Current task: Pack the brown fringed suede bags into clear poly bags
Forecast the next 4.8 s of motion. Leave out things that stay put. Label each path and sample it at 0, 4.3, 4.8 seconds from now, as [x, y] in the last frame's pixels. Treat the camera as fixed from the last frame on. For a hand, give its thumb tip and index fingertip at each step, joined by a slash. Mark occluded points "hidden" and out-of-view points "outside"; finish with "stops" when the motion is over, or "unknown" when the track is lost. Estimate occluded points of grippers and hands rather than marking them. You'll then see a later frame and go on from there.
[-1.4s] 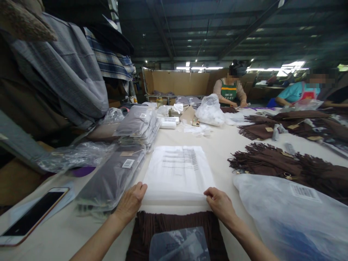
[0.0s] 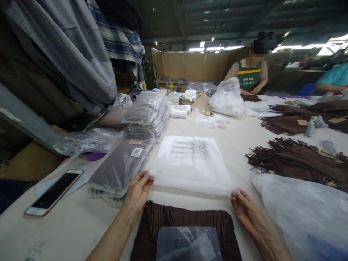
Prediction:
brown fringed suede bag: [185, 233] [192, 244] [194, 240]
clear printed poly bag: [189, 167] [198, 227] [201, 229]
left hand: [150, 172]/[147, 174] [147, 248]/[143, 243] [147, 241]/[144, 236]

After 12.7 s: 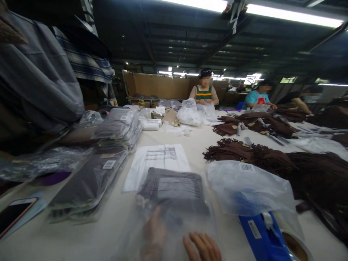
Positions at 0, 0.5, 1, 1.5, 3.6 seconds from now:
brown fringed suede bag: hidden hidden [177, 194] [176, 192] [167, 225]
clear printed poly bag: hidden [174, 216] [177, 212] [176, 210] [167, 226]

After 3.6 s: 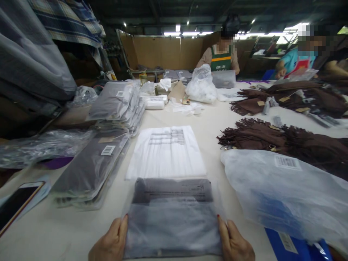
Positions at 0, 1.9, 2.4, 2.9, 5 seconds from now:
brown fringed suede bag: [173, 216] [167, 202] [169, 209] [171, 218] hidden
clear printed poly bag: [173, 217] [171, 207] [171, 214] [171, 222] hidden
left hand: [113, 232]/[126, 219] [168, 221]/[180, 212] unknown
right hand: [220, 228]/[215, 225] outside outside unknown

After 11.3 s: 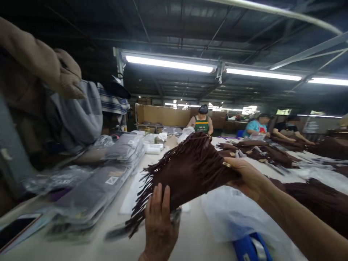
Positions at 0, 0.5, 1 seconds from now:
brown fringed suede bag: [182, 174] outside outside
left hand: [173, 207]/[167, 189] outside [104, 259]/[101, 259]
right hand: [218, 162]/[217, 164] outside/[199, 251] [200, 258]/outside

